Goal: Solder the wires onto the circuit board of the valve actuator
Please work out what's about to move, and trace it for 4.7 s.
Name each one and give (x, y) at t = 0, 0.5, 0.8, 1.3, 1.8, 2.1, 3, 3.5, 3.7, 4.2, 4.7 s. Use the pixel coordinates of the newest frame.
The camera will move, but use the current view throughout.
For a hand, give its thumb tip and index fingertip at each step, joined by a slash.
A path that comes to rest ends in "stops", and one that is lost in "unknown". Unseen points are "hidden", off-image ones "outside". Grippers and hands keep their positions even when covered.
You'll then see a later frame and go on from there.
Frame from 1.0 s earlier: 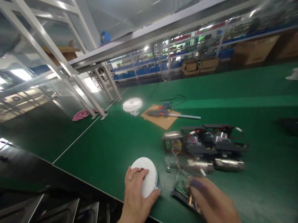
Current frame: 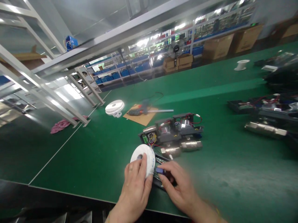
white foam tape roll: (142, 160) (143, 160) (143, 161) (136, 171) (107, 166) (107, 163) stops
black cover with green circuit board: (161, 170) (163, 170) (163, 170) (163, 175) (163, 175) (161, 171) (164, 173) (163, 173) (163, 174) (163, 173) (149, 171)
small blue cylindrical battery: (160, 170) (159, 170) (157, 171) (164, 161) (157, 170) (153, 176) (154, 179) (157, 181) (157, 181) (155, 181) hidden
black valve actuator body with wires: (149, 136) (149, 136) (149, 136) (149, 136) (149, 136) (149, 136) (149, 136) (149, 136) (149, 136) (151, 137) (137, 147)
left hand: (148, 176)/(146, 155) (150, 174)/(149, 154) (151, 175)/(151, 154) (147, 182)/(132, 170) (123, 169)/(119, 159) (151, 186)/(148, 165) (149, 182)/(155, 178) (149, 184)/(155, 179) (150, 184)/(155, 179) (143, 139)/(143, 131) (132, 145)/(133, 141)
right hand: (162, 174)/(159, 172) (161, 175)/(156, 170) (160, 175)/(155, 169) (163, 167)/(161, 167) (164, 173)/(157, 167) (162, 180)/(155, 178) (165, 187)/(157, 182) (168, 185)/(163, 185) (170, 186)/(164, 186) (190, 168)/(188, 159) (181, 141)/(178, 134)

